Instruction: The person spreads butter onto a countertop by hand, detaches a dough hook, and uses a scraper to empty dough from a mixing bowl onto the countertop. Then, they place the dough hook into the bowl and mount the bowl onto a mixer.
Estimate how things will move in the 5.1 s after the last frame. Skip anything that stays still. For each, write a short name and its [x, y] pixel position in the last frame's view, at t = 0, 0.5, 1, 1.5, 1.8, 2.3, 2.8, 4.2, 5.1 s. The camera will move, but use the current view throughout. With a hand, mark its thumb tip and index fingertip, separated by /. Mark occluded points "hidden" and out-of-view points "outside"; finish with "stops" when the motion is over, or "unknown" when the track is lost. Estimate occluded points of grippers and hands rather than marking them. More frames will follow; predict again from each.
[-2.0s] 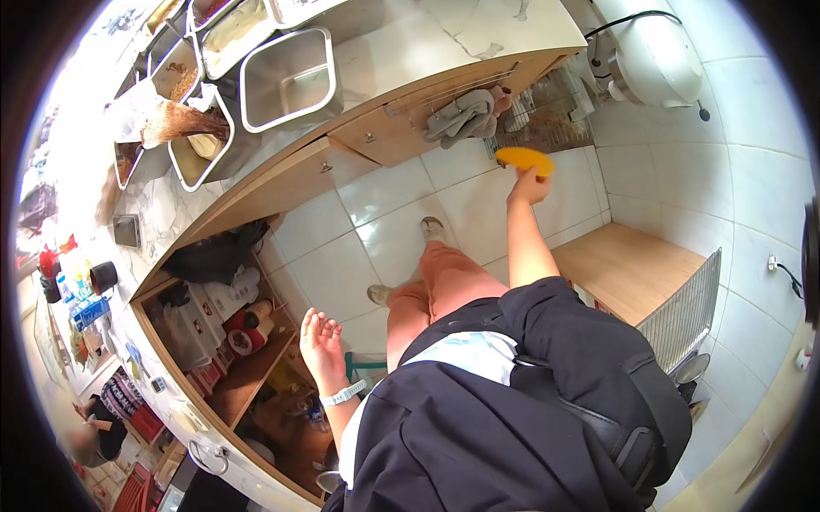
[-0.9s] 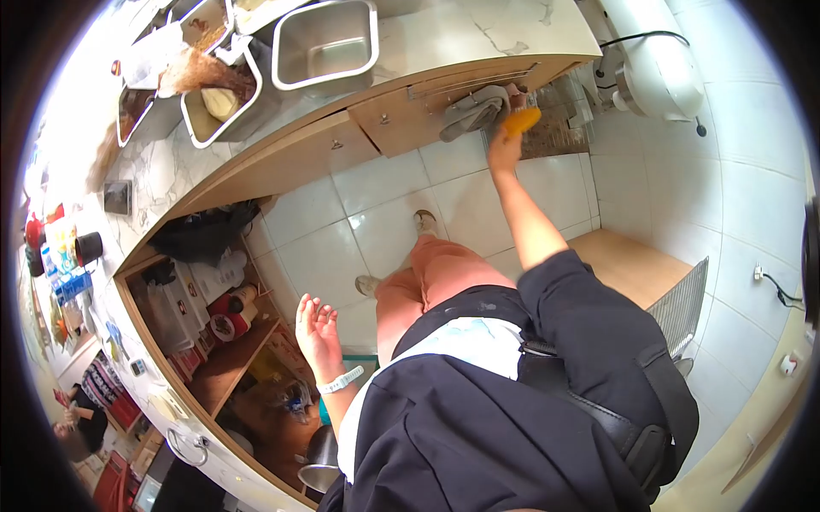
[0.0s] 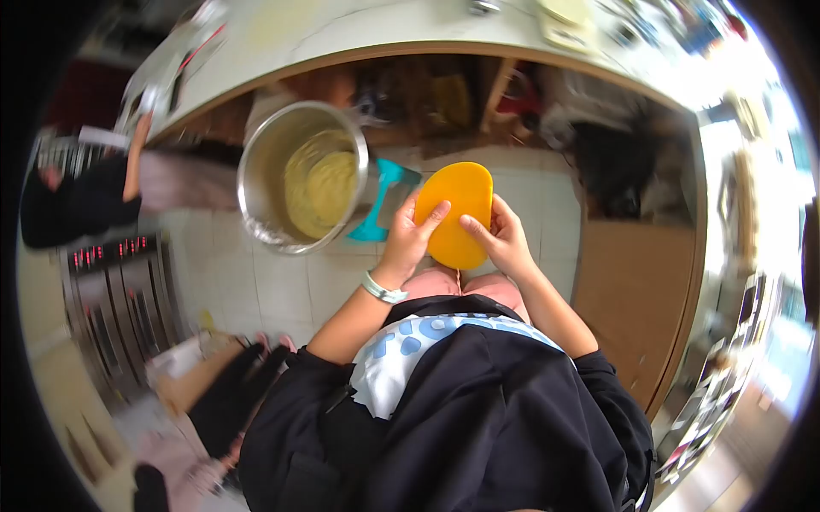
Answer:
yellow plastic dough scraper: [455, 214] [251, 102] [246, 148] [305, 223] [286, 223] [282, 222] [295, 212] [313, 226] [309, 211]
steel mixing bowl: [304, 178] [304, 178] [304, 178] [287, 181] [282, 182] [284, 178] [289, 182] [279, 186] [277, 183]
left hand: [437, 202]/[436, 184] [221, 183]/[243, 168] [189, 219]/[206, 194] [239, 214]/[248, 212] [238, 218]/[244, 219] [242, 220]/[251, 225] [248, 241]/[259, 235] [248, 245]/[259, 245] [243, 248]/[248, 248]
right hand: [470, 217]/[471, 199] [252, 73]/[250, 82] [238, 133]/[255, 127] [302, 215]/[294, 206] [282, 215]/[281, 207] [278, 218]/[276, 208] [294, 217]/[293, 210] [301, 224]/[305, 221] [295, 205]/[298, 198]

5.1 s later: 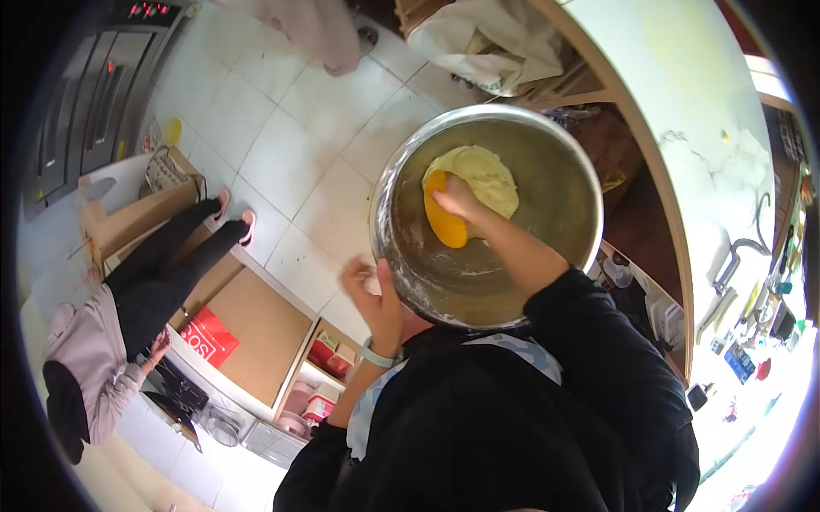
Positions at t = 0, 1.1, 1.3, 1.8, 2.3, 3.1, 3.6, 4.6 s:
yellow plastic dough scraper: [443, 211] [491, 219] [488, 220] [514, 197] [491, 240] hidden hidden hidden
steel mixing bowl: [487, 218] [474, 224] [474, 224] [474, 224] [467, 235] [461, 243] [472, 240] [505, 216]
lump of yellow dough: [478, 187] [464, 219] [466, 223] [463, 224] [450, 232] [437, 253] [456, 244] [494, 229]
left hand: [371, 267]/[371, 259] [470, 178]/[469, 164] [457, 193]/[463, 175] [466, 196]/[445, 193] [457, 194]/[443, 198] [430, 191]/[433, 196] [461, 195]/[470, 207] [514, 214]/[487, 201]
right hand: [433, 188]/[438, 176] [458, 230]/[457, 228] [496, 234]/[493, 232] [472, 196]/[476, 187] [492, 229]/[491, 235] [479, 228]/[469, 224] [483, 217]/[467, 213] [492, 208]/[476, 206]

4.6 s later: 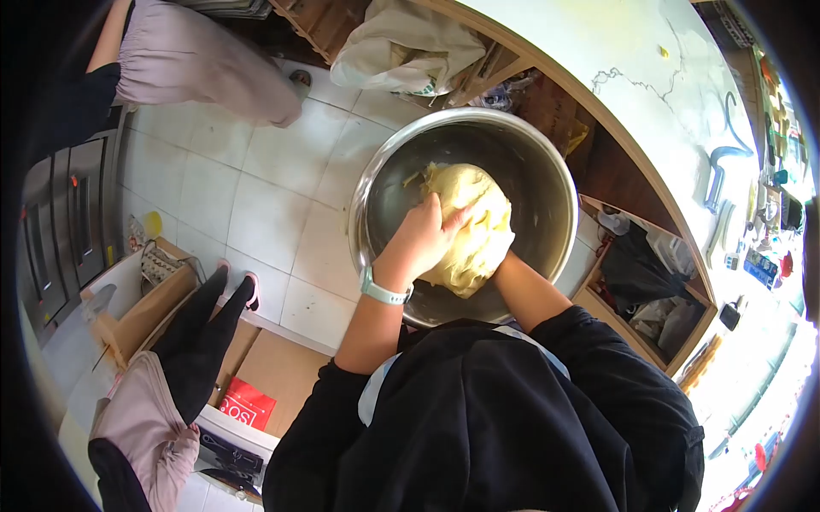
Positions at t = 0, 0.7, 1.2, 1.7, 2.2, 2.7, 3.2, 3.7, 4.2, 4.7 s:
yellow plastic dough scraper: hidden hidden hidden [654, 2] [555, 72] [453, 161] [448, 188] [424, 174] [458, 169] [404, 201]
steel mixing bowl: [463, 218] [458, 222] [462, 225] [463, 222] [463, 221] [459, 223] [453, 220] [449, 214] stops
lump of yellow dough: [464, 229] [490, 235] [791, 171] outside stops
left hand: [468, 214]/[443, 209] [355, 225]/[340, 192] [357, 237]/[337, 207] [359, 235]/[338, 211] [360, 232]/[339, 210] [357, 231]/[337, 205] [357, 235]/[335, 205] [356, 232]/[336, 197] stops
right hand: [459, 209]/[444, 211] [477, 237]/[461, 239] [772, 126]/[744, 91] outside unknown

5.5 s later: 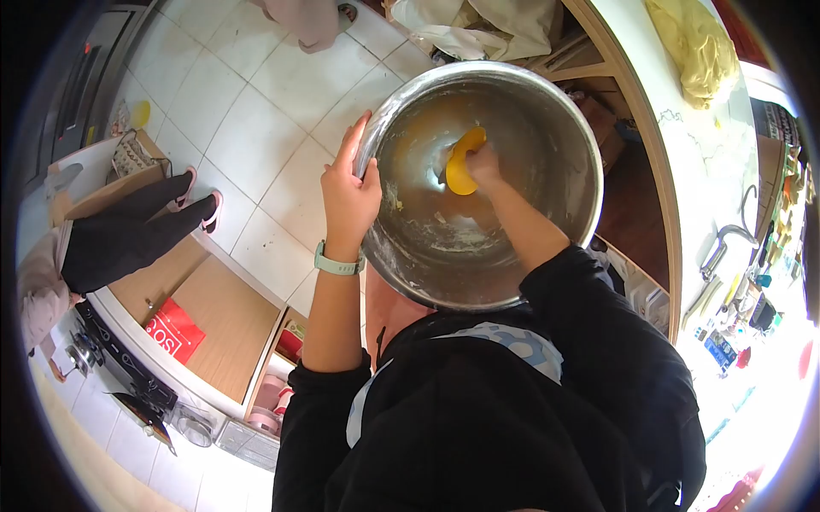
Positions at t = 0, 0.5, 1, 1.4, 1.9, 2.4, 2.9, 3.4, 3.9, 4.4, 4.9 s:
yellow plastic dough scraper: [463, 161] [411, 171] [435, 212] [433, 151] [423, 204] [458, 195] [437, 225] [757, 113] [718, 49] [703, 185] [701, 203]
steel mixing bowl: [478, 186] [476, 183] [477, 185] [474, 184] [474, 185] [469, 187] [473, 188] [489, 191] [489, 185] [487, 182] [477, 169]
left hand: [374, 161]/[364, 118] [373, 160]/[363, 117] [373, 168]/[361, 126] [371, 166]/[359, 126] [372, 165]/[358, 125] [373, 169]/[362, 130] [372, 167]/[362, 127] [374, 172]/[361, 132] [380, 172]/[357, 135] [380, 186]/[356, 148] [370, 184]/[348, 146]
right hand: [465, 151]/[473, 140] [420, 166]/[410, 154] [435, 205]/[421, 202] [442, 152]/[440, 142] [430, 196]/[425, 193] [458, 189]/[461, 174] [422, 216]/[417, 214] [785, 143]/[774, 118] [722, 70]/[719, 50] [687, 204]/[702, 184] [730, 227]/[726, 232]

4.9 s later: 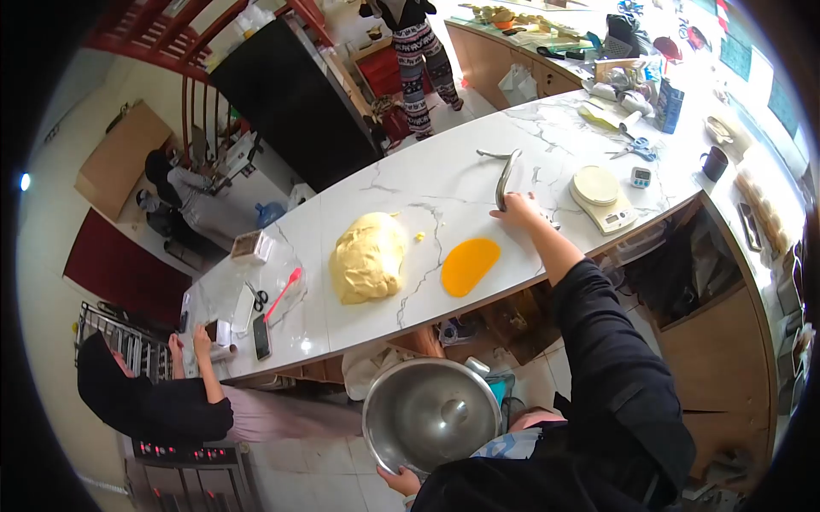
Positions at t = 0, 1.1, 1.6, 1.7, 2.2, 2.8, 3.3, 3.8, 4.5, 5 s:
steel mixing bowl: [432, 419] [432, 420] [431, 423] [433, 423] [428, 425] [434, 447] [561, 475] [681, 484] outside hidden
metal dough hook: [505, 175] [441, 388] [447, 399] [447, 401] outside stops
left hand: [400, 469]/[377, 466] [408, 472]/[378, 466] [408, 470]/[381, 463] [408, 470]/[381, 463] [385, 451]/[371, 446] [377, 453]/[369, 456] [501, 460]/[488, 461] [671, 445]/[662, 440] [722, 492]/[723, 484] unknown
right hand: [492, 215]/[505, 209] [417, 431]/[427, 422] [429, 426]/[428, 418] [427, 427]/[427, 415] [472, 380]/[479, 374] [485, 434]/[496, 428] [611, 486]/[615, 481] outside outside unknown

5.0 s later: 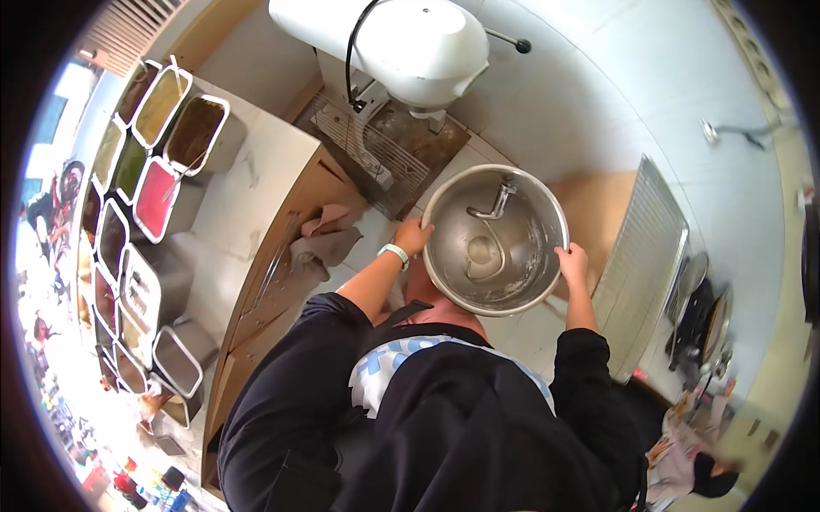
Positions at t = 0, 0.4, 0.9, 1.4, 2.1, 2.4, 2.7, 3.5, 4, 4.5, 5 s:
steel mixing bowl: [495, 239] [515, 116] [485, 96] [481, 95] [464, 97] [452, 99] [423, 134] [401, 154] [409, 153] [394, 170] [394, 170]
left hand: [433, 227]/[425, 229] [459, 178]/[447, 180] [423, 153]/[414, 150] [419, 154]/[411, 151] [421, 149]/[414, 145] [444, 141]/[441, 136] [429, 174]/[430, 170] [393, 297]/[393, 293] [405, 293]/[403, 289] [403, 293]/[398, 284] [421, 409]/[415, 409]
right hand: [558, 249]/[563, 253] [557, 183]/[563, 188] [506, 145]/[513, 147] [475, 130]/[479, 127] [471, 147]/[482, 134] [472, 165]/[478, 153] [472, 175]/[470, 180] [467, 174]/[463, 174] [465, 182]/[462, 185] [456, 198]/[455, 210] [362, 284]/[367, 282]

